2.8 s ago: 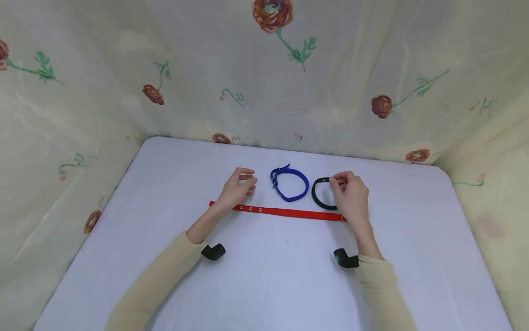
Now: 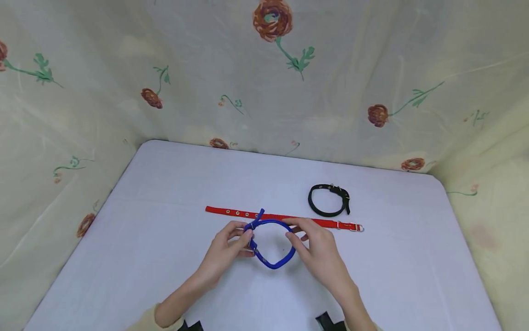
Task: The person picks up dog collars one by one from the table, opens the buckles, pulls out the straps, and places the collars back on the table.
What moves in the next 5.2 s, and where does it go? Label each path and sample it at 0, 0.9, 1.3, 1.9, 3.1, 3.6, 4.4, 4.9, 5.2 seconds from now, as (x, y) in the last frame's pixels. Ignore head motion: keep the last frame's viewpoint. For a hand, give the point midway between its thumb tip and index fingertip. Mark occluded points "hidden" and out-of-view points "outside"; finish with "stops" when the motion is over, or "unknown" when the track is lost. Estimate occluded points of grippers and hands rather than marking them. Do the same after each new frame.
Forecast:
blue dog collar: (273, 242) (272, 256) (272, 259) (272, 255) stops
left hand: (264, 225) (272, 238) (271, 237) (265, 233) (267, 233) (270, 239) (271, 237) (270, 236) (266, 232)
right hand: (293, 225) (275, 231) (271, 237) (272, 236) (273, 237) (270, 241) (273, 238) (271, 238) (275, 237)

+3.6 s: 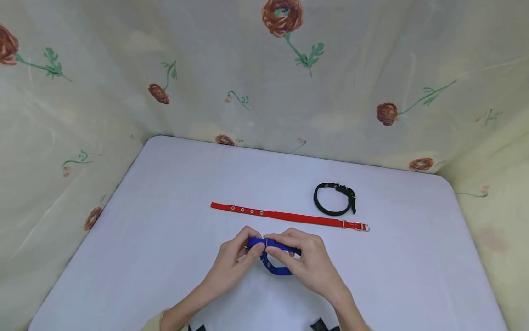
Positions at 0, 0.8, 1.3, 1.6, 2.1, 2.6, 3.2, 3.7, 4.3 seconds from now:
right hand: (276, 239) (279, 236) (277, 236) (281, 235) (285, 232) (283, 231) (280, 234) (278, 241) (285, 236)

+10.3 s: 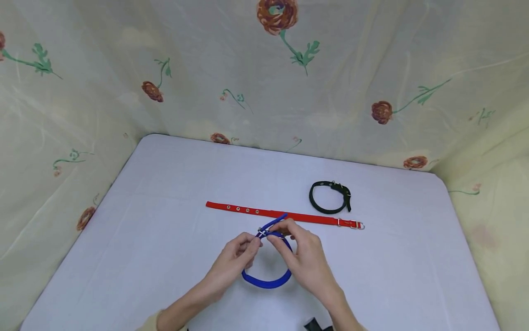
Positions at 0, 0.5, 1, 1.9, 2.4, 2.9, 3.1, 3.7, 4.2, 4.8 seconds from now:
blue dog collar: (267, 257) (266, 258) (263, 259) (264, 260) (266, 263) (263, 264) (264, 263) (263, 263) (273, 261) (284, 241)
left hand: (272, 235) (272, 235) (271, 234) (268, 235) (270, 236) (265, 238) (269, 237) (265, 235) (243, 220) (218, 210)
right hand: (279, 229) (282, 230) (280, 230) (278, 231) (278, 235) (280, 232) (280, 233) (285, 230) (314, 219) (358, 201)

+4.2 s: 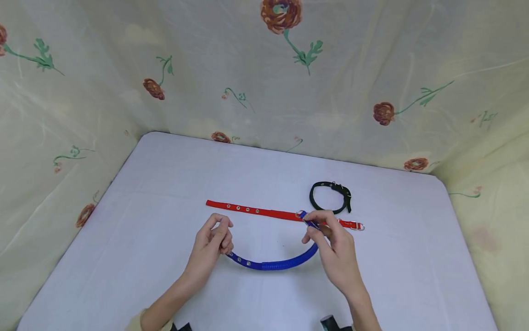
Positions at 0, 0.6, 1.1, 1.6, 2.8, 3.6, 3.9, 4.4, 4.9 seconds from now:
blue dog collar: (274, 261) (284, 241) (285, 220) (284, 231) (282, 224) (283, 224) (283, 224) (287, 225) (287, 225)
left hand: (243, 219) (218, 209) (218, 210) (224, 217) (228, 208) (227, 208) (228, 209) (262, 205) (304, 182)
right hand: (315, 219) (359, 201) (375, 203) (371, 217) (362, 227) (364, 230) (365, 231) (371, 215) (356, 193)

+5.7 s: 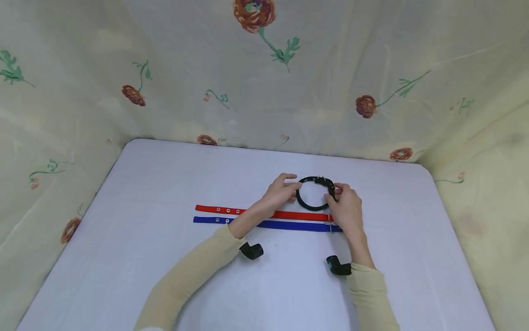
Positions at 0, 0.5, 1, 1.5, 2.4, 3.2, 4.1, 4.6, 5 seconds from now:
black dog collar: (316, 193) (313, 187) (297, 203) (289, 224) (271, 249) (273, 249) (277, 249) (276, 249) (273, 253)
left hand: (307, 178) (299, 178) (291, 187) (291, 206) (271, 230) (273, 234) (269, 233) (267, 234) (271, 238)
right hand: (337, 187) (336, 179) (318, 193) (305, 212) (276, 234) (273, 234) (275, 235) (275, 235) (272, 240)

